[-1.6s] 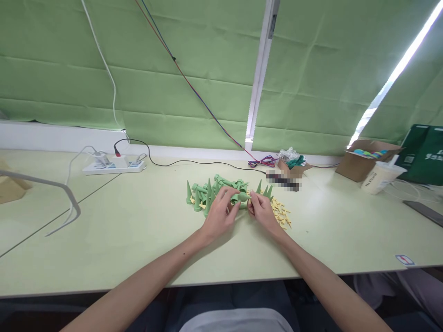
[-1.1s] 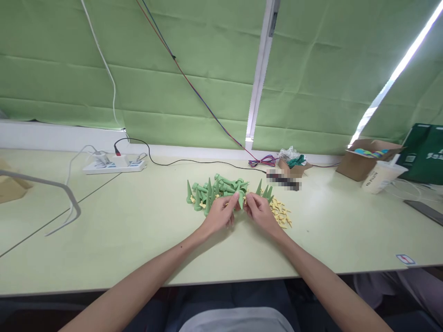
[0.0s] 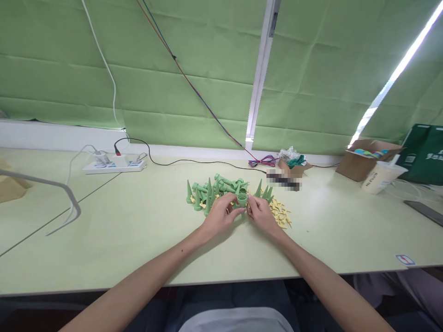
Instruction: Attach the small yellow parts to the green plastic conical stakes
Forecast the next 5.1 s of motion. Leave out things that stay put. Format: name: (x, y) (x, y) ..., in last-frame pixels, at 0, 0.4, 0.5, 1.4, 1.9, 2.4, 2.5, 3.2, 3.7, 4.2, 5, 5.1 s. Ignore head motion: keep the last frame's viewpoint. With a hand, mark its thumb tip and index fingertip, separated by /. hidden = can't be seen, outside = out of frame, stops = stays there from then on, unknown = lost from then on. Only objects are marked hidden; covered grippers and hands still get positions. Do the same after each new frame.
green plastic conical stake: (242, 200) (242, 200) (243, 200) (240, 198) (238, 203) (239, 198) (238, 199) (240, 200) (242, 198) (241, 200) (244, 209) (244, 211)
left hand: (244, 208)/(236, 210) (243, 207)/(242, 208) (242, 207)/(243, 206) (237, 198)/(235, 205) (240, 195)/(240, 210) (246, 203)/(238, 210) (246, 206)/(237, 210) (244, 208)/(241, 206) (240, 199)/(236, 205) (241, 194)/(240, 215) (247, 205)/(243, 216) (248, 208)/(243, 216)

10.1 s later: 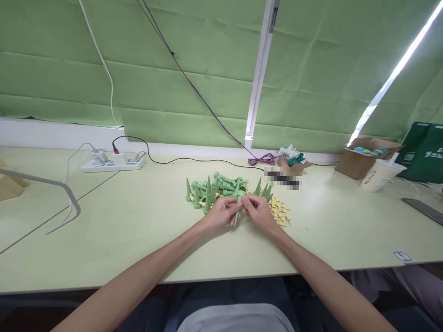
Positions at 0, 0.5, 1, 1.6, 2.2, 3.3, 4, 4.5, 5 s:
green plastic conical stake: (238, 208) (240, 211) (240, 211) (239, 210) (238, 210) (236, 203) (233, 214) (230, 218) (230, 217)
small yellow plastic part: hidden hidden hidden hidden hidden (241, 205) (235, 214) stops
left hand: (247, 202)/(242, 215) (251, 212)/(248, 214) (250, 209)/(248, 214) (248, 205)/(246, 215) (248, 205)/(244, 215) (245, 208)/(242, 195) (243, 220)/(237, 208) (235, 205)/(236, 201) (223, 207)/(233, 201)
right hand: (242, 197)/(248, 211) (241, 198)/(248, 212) (240, 199)/(248, 211) (241, 198)/(248, 212) (240, 198)/(248, 213) (243, 199)/(248, 214) (245, 199)/(247, 208) (245, 200)/(244, 202) (237, 207)/(237, 207)

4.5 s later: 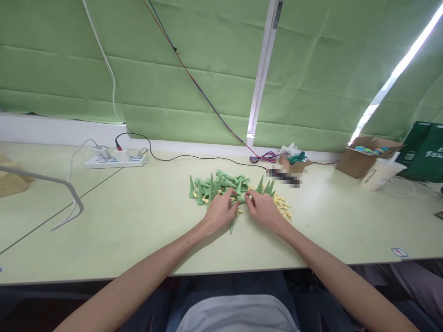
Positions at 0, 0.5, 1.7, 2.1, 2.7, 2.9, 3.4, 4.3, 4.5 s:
left hand: (238, 201)/(239, 198) (225, 203)/(235, 198) (230, 194)/(236, 188) (236, 194)/(238, 196) (236, 195)/(239, 195) (234, 199)/(239, 196) (235, 205)/(238, 204) (238, 210)/(238, 208) (237, 210)/(238, 208)
right hand: (247, 197)/(246, 199) (239, 204)/(239, 204) (234, 207)/(231, 202) (238, 203)/(236, 200) (242, 200)/(241, 200) (244, 199)/(241, 199) (242, 199)/(241, 201) stops

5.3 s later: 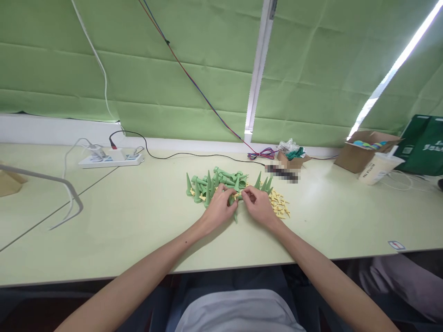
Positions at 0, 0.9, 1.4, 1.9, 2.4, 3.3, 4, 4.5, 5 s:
left hand: (237, 199)/(238, 197) (235, 200)/(236, 202) (235, 200)/(237, 202) (238, 201)/(239, 203) (237, 203)/(240, 198) (238, 200)/(239, 194) (236, 198)/(237, 187) stops

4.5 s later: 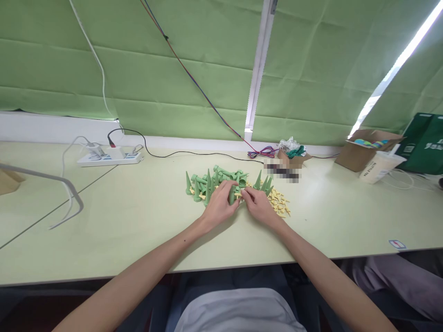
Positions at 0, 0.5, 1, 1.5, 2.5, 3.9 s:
right hand: (242, 190)/(246, 202) (241, 191)/(241, 199) (241, 193)/(243, 203) (241, 191)/(240, 196) (241, 192)/(239, 194) (241, 192)/(241, 198)

